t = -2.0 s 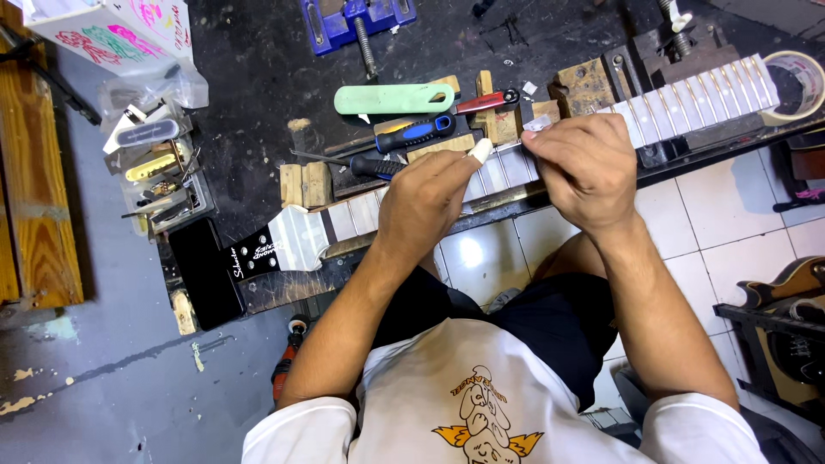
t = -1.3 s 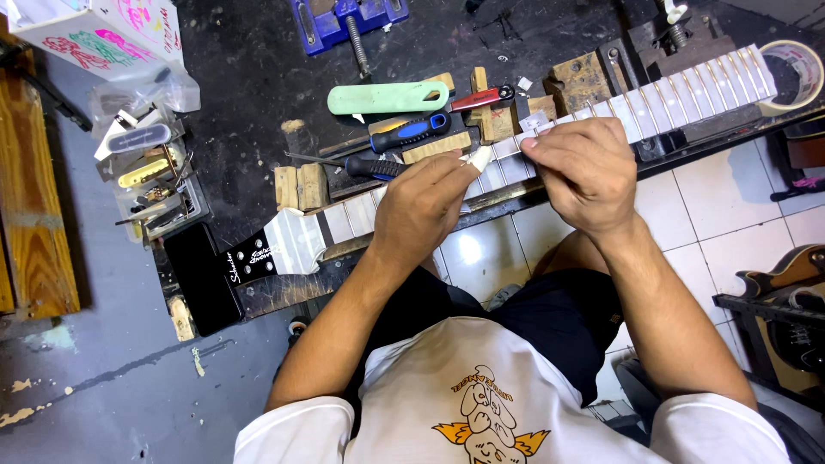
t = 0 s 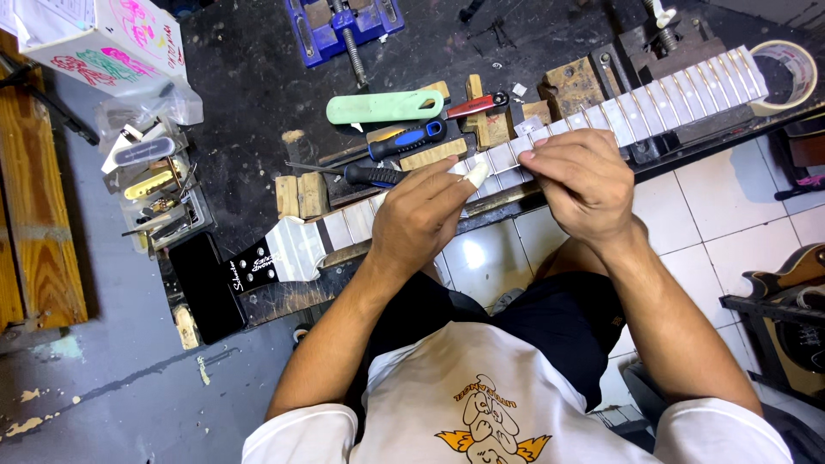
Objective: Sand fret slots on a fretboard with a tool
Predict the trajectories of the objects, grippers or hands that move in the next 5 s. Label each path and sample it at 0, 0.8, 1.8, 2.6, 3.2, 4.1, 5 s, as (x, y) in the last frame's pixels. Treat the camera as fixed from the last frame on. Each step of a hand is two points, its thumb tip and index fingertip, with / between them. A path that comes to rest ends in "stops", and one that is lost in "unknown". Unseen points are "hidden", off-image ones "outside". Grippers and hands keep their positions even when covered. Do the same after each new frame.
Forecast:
thin metal fret file: (507, 171) (510, 172) (512, 180) (513, 180) (512, 183) stops
left hand: (470, 189)/(476, 190) (473, 194)/(479, 197) (474, 199)/(482, 203) stops
right hand: (533, 158)/(522, 163) (536, 159)/(525, 162) (540, 164)/(526, 169) (539, 168)/(529, 172) (541, 166)/(529, 172) (542, 167)/(530, 173) (542, 171)/(531, 178)

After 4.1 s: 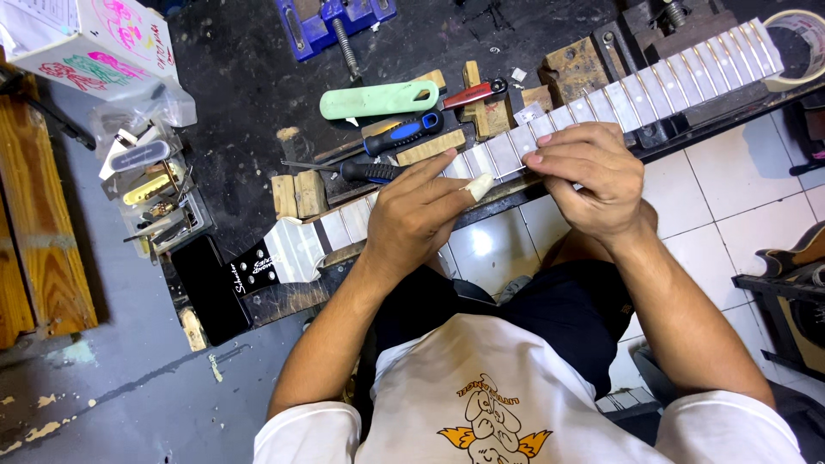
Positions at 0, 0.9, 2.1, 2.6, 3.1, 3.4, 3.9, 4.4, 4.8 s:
thin metal fret file: (511, 174) (513, 179) (514, 180) (514, 178) (515, 178) (514, 176) (527, 115) (522, 119) (528, 132)
left hand: (472, 195)/(478, 200) (472, 197)/(483, 201) (469, 198)/(482, 203) (470, 197)/(483, 201) (470, 197)/(482, 200) (472, 194)/(484, 198) (473, 146)/(494, 140) (474, 152)/(489, 144) (477, 162)/(494, 151)
right hand: (542, 156)/(530, 163) (542, 160)/(531, 168) (544, 160)/(531, 168) (546, 158)/(533, 167) (545, 160)/(533, 167) (546, 158)/(533, 164) (554, 106)/(546, 104) (559, 104)/(543, 110) (564, 119)/(550, 124)

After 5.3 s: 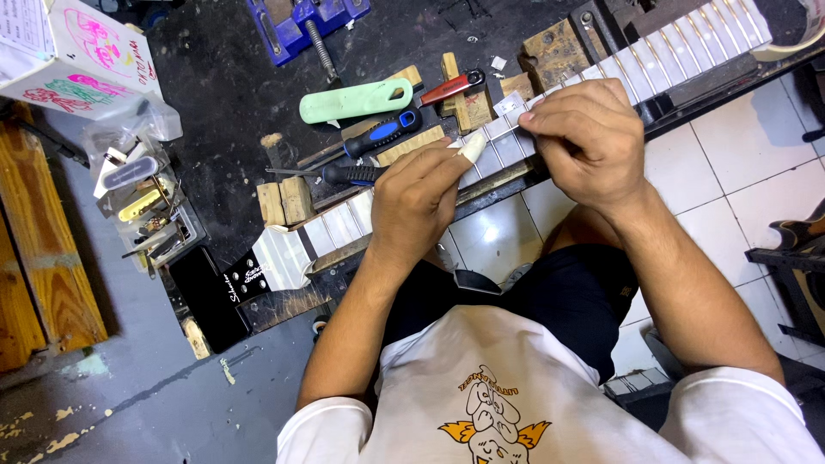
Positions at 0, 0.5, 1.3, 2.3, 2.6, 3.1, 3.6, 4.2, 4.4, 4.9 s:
thin metal fret file: (504, 133) (507, 147) (513, 160) (524, 128) (523, 125) (515, 110) (518, 114) (511, 102) (513, 101) (527, 127)
left hand: (455, 163)/(475, 150) (455, 175)/(474, 174) (465, 182)/(483, 176) (469, 158)/(487, 156) (468, 155)/(486, 151) (463, 145)/(481, 139) (466, 149)/(482, 144) (456, 145)/(478, 129) (456, 145)/(478, 128) (465, 159)/(493, 150)
right hand: (536, 113)/(526, 125) (544, 123)/(530, 135) (551, 133)/(534, 145) (556, 107)/(544, 117) (562, 107)/(543, 113) (553, 92)/(538, 98) (557, 96)/(540, 100) (545, 88)/(533, 91) (547, 85)/(532, 90) (562, 111)/(548, 115)

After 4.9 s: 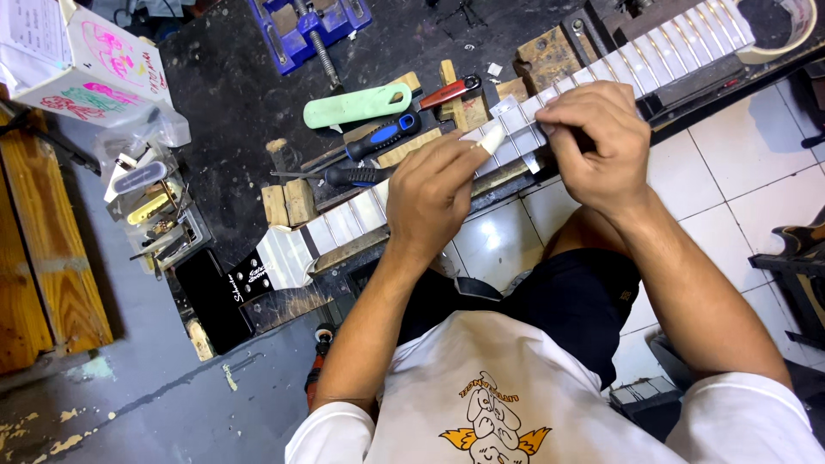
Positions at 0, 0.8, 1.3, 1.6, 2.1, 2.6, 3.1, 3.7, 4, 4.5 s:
thin metal fret file: (521, 129) (523, 139) (527, 150) (527, 151) (528, 152) (531, 125) (526, 92) (528, 91) (529, 92) (535, 108)
left hand: (462, 160)/(488, 150) (468, 167)/(487, 168) (475, 173)/(489, 176) (474, 174)/(488, 176) (470, 173)/(497, 165) (484, 154)/(499, 147) (477, 121)/(501, 110) (479, 129)/(501, 113) (479, 129)/(501, 112) (482, 145)/(507, 125)
right hand: (554, 113)/(540, 117) (552, 117)/(544, 125) (561, 125)/(548, 139) (557, 127)/(548, 138) (562, 127)/(550, 139) (566, 108)/(550, 110) (556, 80)/(548, 79) (563, 78)/(548, 80) (563, 79)/(547, 85) (571, 93)/(553, 97)

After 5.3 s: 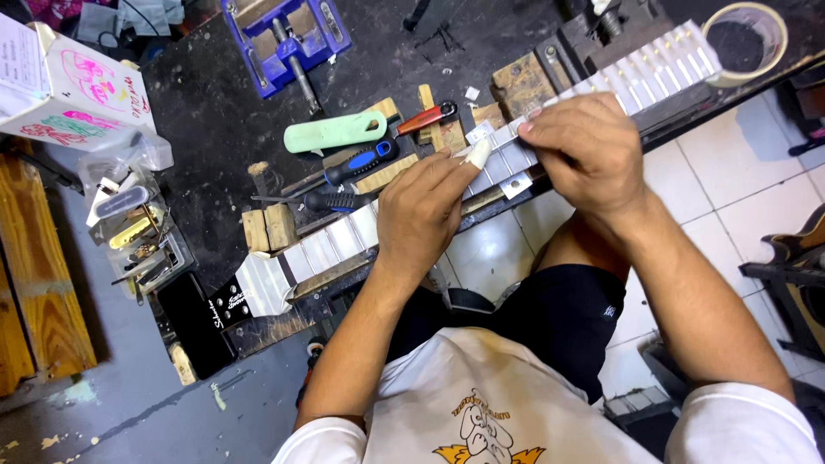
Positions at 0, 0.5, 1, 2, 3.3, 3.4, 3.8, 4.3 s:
thin metal fret file: (507, 142) (514, 153) (514, 152) (521, 168) (521, 111) (522, 112) (522, 115) (526, 119)
left hand: (466, 175)/(480, 166) (469, 184)/(481, 180) (471, 183)/(482, 179) (480, 195)/(487, 192) (476, 143)/(493, 131) (474, 144)/(494, 135) (474, 154)/(494, 134) (474, 155)/(496, 138)
right hand: (533, 127)/(521, 137) (542, 135)/(531, 144) (541, 136)/(530, 144) (546, 148)/(538, 158) (549, 101)/(541, 102) (549, 99)/(543, 101) (559, 101)/(540, 107) (563, 106)/(545, 113)

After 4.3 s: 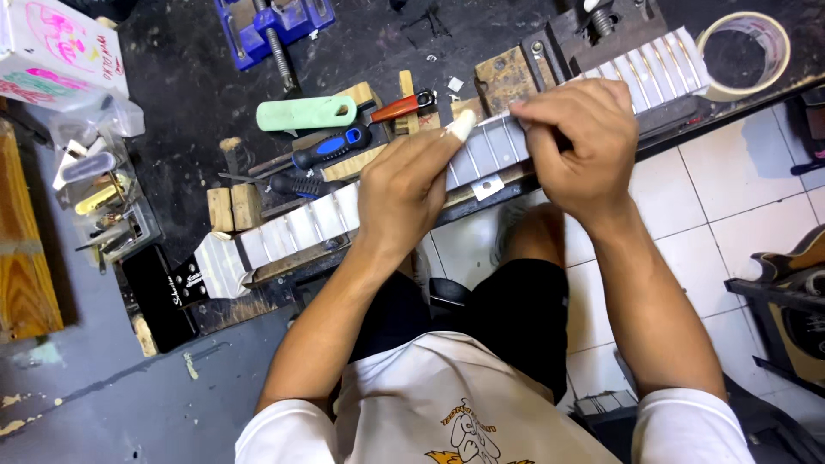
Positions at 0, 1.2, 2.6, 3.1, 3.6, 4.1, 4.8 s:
thin metal fret file: (495, 119) (501, 137) (508, 163) (510, 163) (511, 162) (508, 102) (521, 115)
left hand: (439, 152)/(461, 137) (453, 164)/(468, 159) (461, 182)/(475, 183) (467, 182)/(479, 184) (471, 184)/(488, 180) (464, 128)/(483, 115) (470, 144)/(492, 131)
right hand: (534, 109)/(514, 114) (533, 119)/(522, 130) (540, 140)/(525, 156) (541, 139)/(525, 155) (545, 136)/(526, 156) (549, 90)/(526, 93) (558, 100)/(535, 105)

